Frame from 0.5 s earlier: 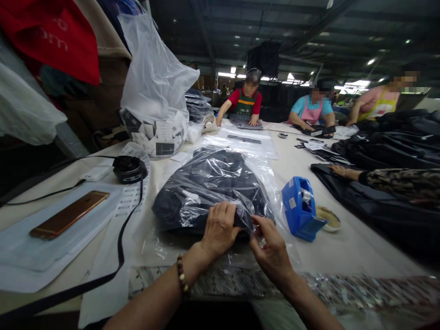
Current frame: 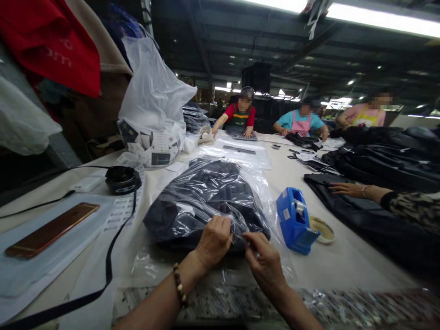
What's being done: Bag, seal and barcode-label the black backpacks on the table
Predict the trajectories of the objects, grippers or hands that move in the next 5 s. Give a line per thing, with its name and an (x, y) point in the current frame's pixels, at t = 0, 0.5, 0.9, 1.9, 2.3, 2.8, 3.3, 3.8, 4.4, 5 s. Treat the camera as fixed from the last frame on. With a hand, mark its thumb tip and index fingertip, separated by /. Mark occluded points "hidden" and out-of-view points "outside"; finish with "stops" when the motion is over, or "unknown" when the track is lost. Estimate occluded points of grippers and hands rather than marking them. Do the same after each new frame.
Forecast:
left hand: (227, 229)/(231, 228) (232, 239)/(235, 230) (224, 248)/(231, 237) (228, 258)/(231, 254) (224, 262)/(226, 262) (223, 261)/(224, 262) (225, 268)/(227, 269) (227, 263)/(223, 269) (232, 259)/(223, 266) (229, 253)/(221, 263)
right hand: (250, 244)/(243, 237) (260, 259)/(248, 254) (259, 264)/(249, 261) (247, 285)/(238, 277) (249, 283)/(239, 277) (251, 274)/(240, 270) (250, 284)/(239, 280) (247, 272)/(236, 270) (253, 258)/(252, 261) (277, 252)/(283, 257)

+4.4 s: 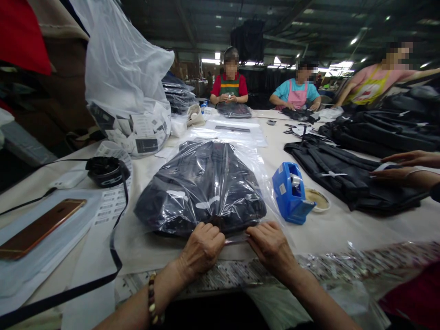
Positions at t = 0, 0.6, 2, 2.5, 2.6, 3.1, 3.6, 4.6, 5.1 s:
left hand: (227, 238)/(219, 246) (224, 234)/(217, 243) (223, 228)/(217, 240) (222, 228)/(217, 241) (222, 228)/(217, 241) (221, 228)/(217, 240) stops
right hand: (249, 235)/(248, 238) (273, 227)/(278, 231) (302, 189)/(304, 198) (312, 219)/(309, 222) (306, 220)/(304, 225) (309, 240)/(311, 241) (240, 237)/(238, 245) (239, 223)/(239, 227) (248, 212)/(252, 213)

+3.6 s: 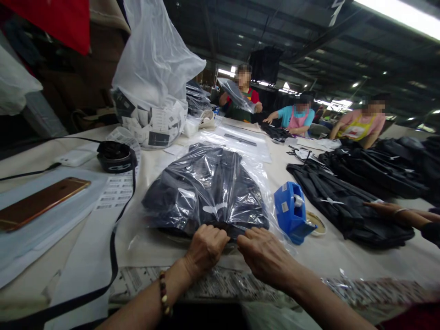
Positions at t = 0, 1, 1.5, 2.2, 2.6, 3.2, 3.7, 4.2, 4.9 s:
left hand: (228, 235)/(222, 245) (224, 236)/(223, 244) (224, 237)/(222, 246) (166, 233)/(185, 220) (146, 230)/(152, 233) (152, 229)/(157, 231) (150, 233)/(155, 233) (142, 236)/(156, 230) (159, 247)/(162, 233)
right hand: (247, 247)/(244, 254) (245, 233)/(244, 236) (255, 222)/(258, 224) (241, 253)/(232, 239) (242, 251)/(232, 239) (207, 252)/(200, 243) (181, 252)/(173, 250) (178, 251)/(169, 254) (176, 240)/(173, 243)

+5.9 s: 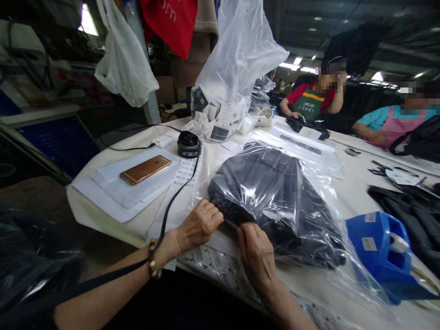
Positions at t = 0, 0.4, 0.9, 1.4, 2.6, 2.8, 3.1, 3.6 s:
black backpack in clear plastic bag: (273, 202) (272, 202) (274, 200) (271, 198) (273, 202) (272, 200) (268, 201) (263, 201)
left hand: (222, 219)/(217, 226) (224, 213)/(224, 215) stops
right hand: (240, 231)/(239, 235) (241, 227)/(241, 236) (329, 257)/(335, 249) (425, 274)/(420, 281) unknown

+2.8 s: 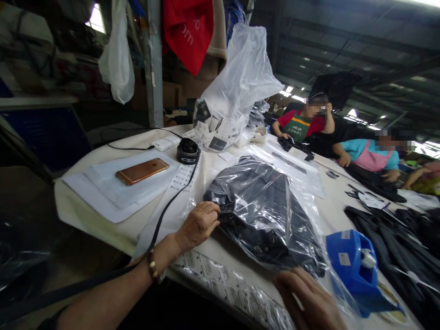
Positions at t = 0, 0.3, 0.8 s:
right hand: (279, 290)/(276, 291) (226, 233)/(225, 240) (226, 222)/(224, 228)

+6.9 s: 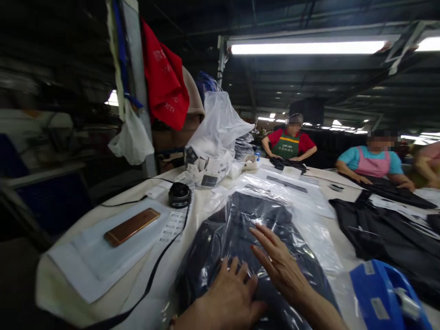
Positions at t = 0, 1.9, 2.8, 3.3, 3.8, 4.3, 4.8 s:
black backpack in clear plastic bag: (251, 261) (255, 243) stops
small white barcode sticker: hidden hidden (164, 232) (166, 230) (167, 230) (170, 224) (191, 235)
right hand: (254, 254)/(249, 236) (247, 270)/(243, 256) (173, 235)/(171, 229) (167, 232)/(168, 230) (167, 230)/(170, 232) (171, 219)/(174, 224) (199, 236)/(197, 229)

